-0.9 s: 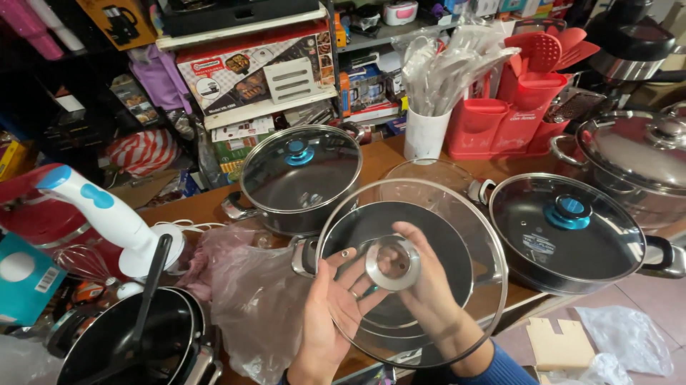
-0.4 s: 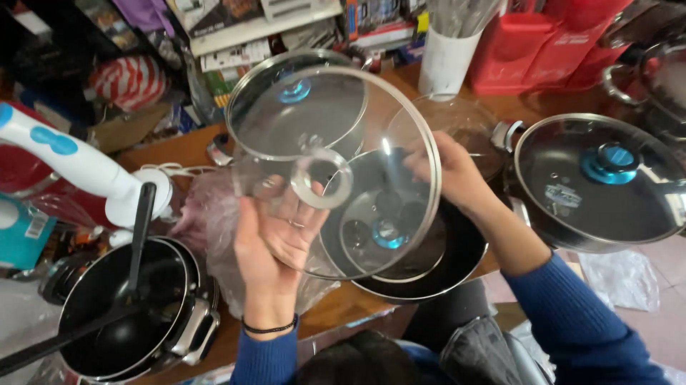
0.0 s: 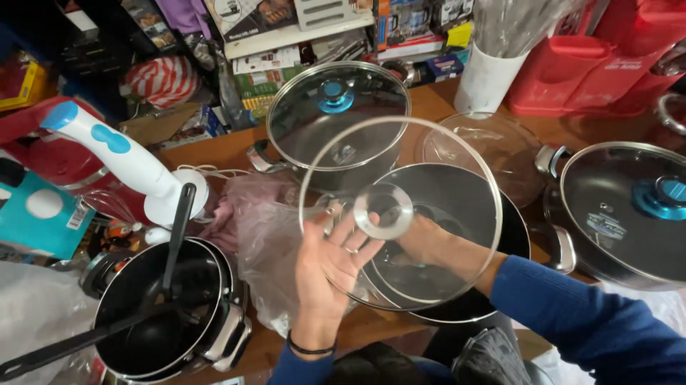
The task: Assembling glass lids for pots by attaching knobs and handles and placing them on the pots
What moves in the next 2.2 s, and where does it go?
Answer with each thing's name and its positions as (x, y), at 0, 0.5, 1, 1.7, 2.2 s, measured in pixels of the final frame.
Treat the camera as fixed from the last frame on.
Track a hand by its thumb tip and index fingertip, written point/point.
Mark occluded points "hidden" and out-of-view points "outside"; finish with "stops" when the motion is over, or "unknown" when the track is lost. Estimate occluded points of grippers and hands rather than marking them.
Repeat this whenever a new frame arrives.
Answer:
glass lid with steel rim and silver center disc: (400, 214) (410, 220) (405, 227) (361, 206) (313, 197)
left hand: (306, 224)/(339, 211) (316, 223)/(349, 213) (306, 230)/(341, 220) (266, 231)/(298, 208) (235, 223)/(263, 210)
right hand: (393, 262)/(390, 233) (384, 262)/(375, 258) (380, 278)/(372, 248) (392, 277)/(368, 245) (397, 287)/(389, 269)

